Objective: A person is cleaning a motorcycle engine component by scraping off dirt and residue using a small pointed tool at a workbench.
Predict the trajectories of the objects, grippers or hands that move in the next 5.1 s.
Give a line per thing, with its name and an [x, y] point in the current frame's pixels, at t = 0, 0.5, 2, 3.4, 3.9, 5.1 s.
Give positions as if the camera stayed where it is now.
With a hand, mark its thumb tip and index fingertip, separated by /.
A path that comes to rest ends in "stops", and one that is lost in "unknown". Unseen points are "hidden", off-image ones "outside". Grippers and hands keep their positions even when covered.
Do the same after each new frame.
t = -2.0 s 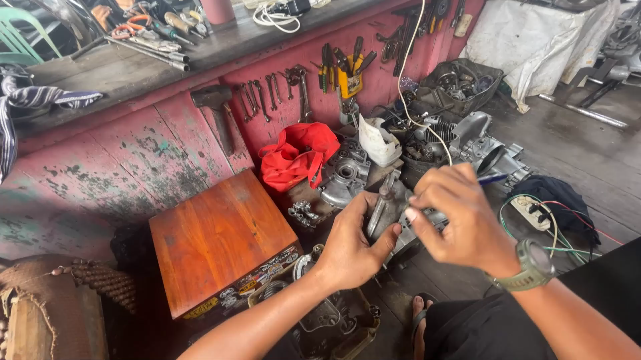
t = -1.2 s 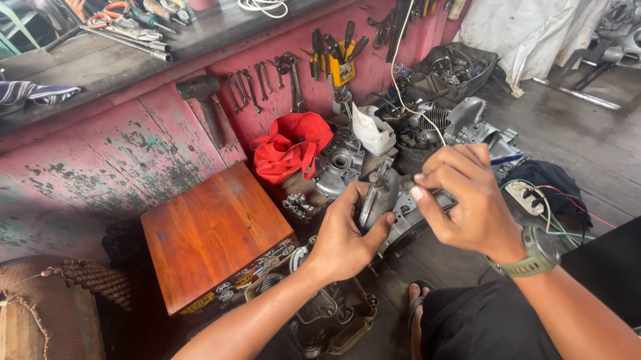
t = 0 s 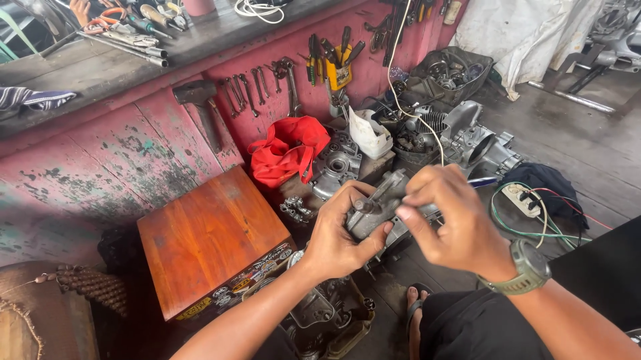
small blue-handled brush: [477, 183] [486, 203] [421, 212] [434, 194] [434, 201] [445, 184]
right hand: [402, 206]/[408, 208] [400, 203]/[409, 211] [400, 197]/[409, 206] [411, 189]/[412, 185] [406, 194]/[400, 185] [423, 176]/[420, 165]

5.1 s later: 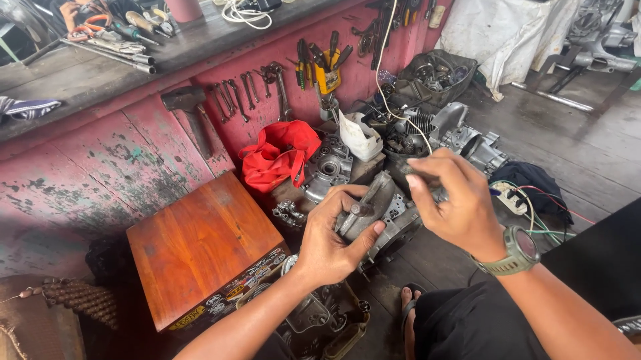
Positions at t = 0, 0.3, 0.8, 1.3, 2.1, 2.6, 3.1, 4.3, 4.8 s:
grey metal engine cover: [371, 206] [373, 206] [371, 205] [371, 201] [369, 200] [368, 202] [374, 205] [391, 209] [395, 206]
small blue-handled brush: [433, 184] [437, 190] [431, 183] [421, 200] [412, 210] [416, 207] [436, 180] [446, 173] [453, 176]
left hand: [380, 223]/[360, 220] [382, 222]/[362, 220] [382, 222]/[362, 222] [382, 223]/[357, 225] [385, 223]/[363, 223] [385, 224]/[361, 224] [384, 226]/[363, 225] [350, 196]/[360, 207] [360, 199]/[369, 203]
right hand: [411, 177]/[408, 166] [415, 179]/[411, 171] [409, 175]/[405, 165] [400, 189]/[393, 176] [392, 202]/[388, 194] [397, 203]/[389, 193] [416, 173]/[416, 160] [434, 163]/[422, 155] [437, 170]/[428, 167]

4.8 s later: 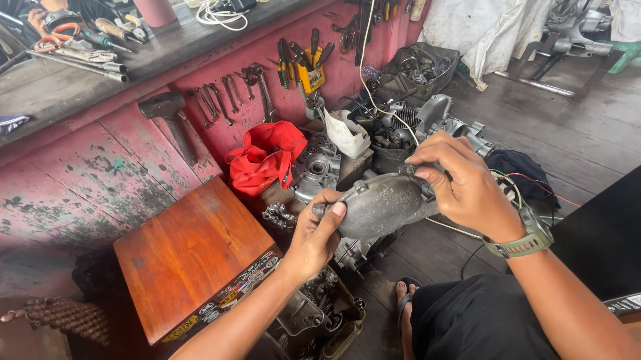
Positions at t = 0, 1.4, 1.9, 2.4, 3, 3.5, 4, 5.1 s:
grey metal engine cover: [379, 205] [371, 209] [370, 201] [368, 202] [367, 202] [356, 205] [361, 202] [367, 202]
small blue-handled brush: [435, 172] hidden [408, 175] [435, 152] [434, 141] [411, 151] [428, 147] [445, 144]
left hand: [343, 200]/[353, 203] [350, 212]/[342, 226] [351, 209]/[342, 226] [358, 213]/[348, 225] [368, 220]/[347, 223] [369, 219]/[348, 222] [367, 220]/[347, 225] [359, 214]/[337, 227]
right hand: [418, 167]/[409, 164] [395, 182]/[399, 197] [407, 165]/[411, 180] [392, 181]/[391, 192] [400, 175]/[395, 184] [382, 190]/[372, 203] [385, 191]/[384, 195] [400, 181]/[393, 188]

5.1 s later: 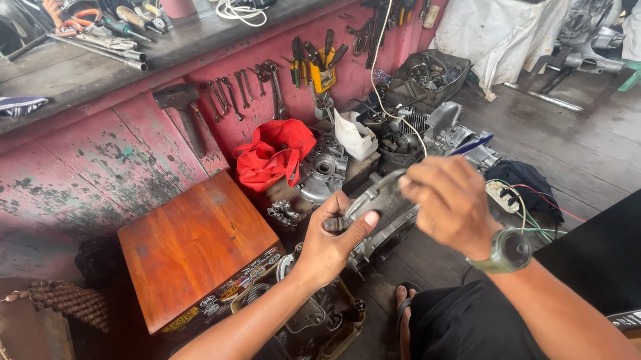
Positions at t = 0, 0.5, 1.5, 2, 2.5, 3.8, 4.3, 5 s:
grey metal engine cover: [382, 202] [384, 203] [371, 199] [365, 202] [359, 201] [377, 212] [378, 206] [368, 212]
small blue-handled brush: [464, 149] [477, 148] [483, 154] [451, 172] [442, 180] [458, 171] [469, 160] [455, 188]
left hand: [373, 214]/[350, 226] [372, 216]/[346, 227] [349, 204]/[332, 212] [339, 200]/[323, 209] [322, 184]/[321, 199] [326, 190]/[355, 201] [326, 189]/[357, 200] [342, 195]/[362, 207]
right hand: [416, 184]/[408, 191] [418, 174]/[410, 186] [419, 166]/[414, 177] [441, 165]/[433, 159] [426, 173]/[417, 168] [398, 182]/[394, 182] [407, 167]/[410, 172] [375, 199]/[376, 199]

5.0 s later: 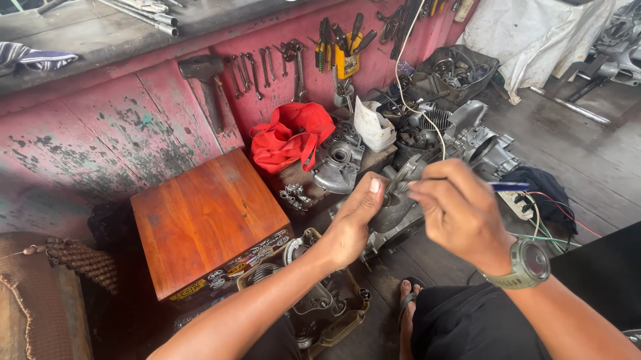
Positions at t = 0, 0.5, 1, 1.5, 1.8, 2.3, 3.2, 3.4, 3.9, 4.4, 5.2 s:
grey metal engine cover: [397, 203] [399, 204] [398, 203] [397, 204] [398, 204] [401, 206] [401, 205] [399, 206] [397, 208] [408, 202] [410, 199]
small blue-handled brush: [498, 187] [512, 207] [510, 207] [506, 210] [505, 210] [451, 192] [450, 195] [444, 201] [444, 210] [478, 174] [474, 180]
right hand: [409, 190]/[409, 191] [422, 179]/[419, 178] [421, 184]/[418, 185] [419, 187]/[423, 191] [420, 189]/[424, 193] [431, 184]/[432, 179] [425, 183]/[422, 177] [417, 190]/[413, 183] [411, 197]/[408, 195] [468, 171]/[476, 161] [459, 176]/[463, 163]

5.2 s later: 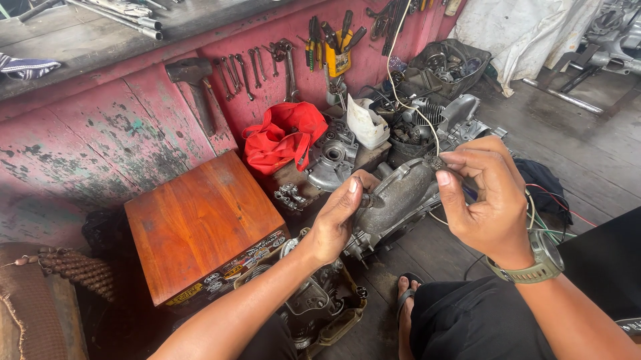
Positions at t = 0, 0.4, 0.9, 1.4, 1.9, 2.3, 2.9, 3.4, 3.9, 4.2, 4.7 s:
grey metal engine cover: [398, 197] [394, 195] [387, 198] [386, 199] [385, 199] [388, 198] stops
small blue-handled brush: [459, 176] [439, 195] [429, 210] [421, 214] stops
left hand: [354, 180]/[384, 194] [363, 186]/[379, 198] [364, 186]/[378, 200] [363, 183]/[378, 198] [366, 184]/[380, 197] [370, 185]/[380, 200] stops
right hand: [445, 172]/[448, 159] [419, 191]/[418, 177] [400, 195]/[405, 198] [402, 201]/[406, 208] [398, 197]/[406, 208] [406, 191]/[410, 206] [402, 196]/[407, 212] [402, 197]/[410, 213] [409, 195]/[416, 216] stops

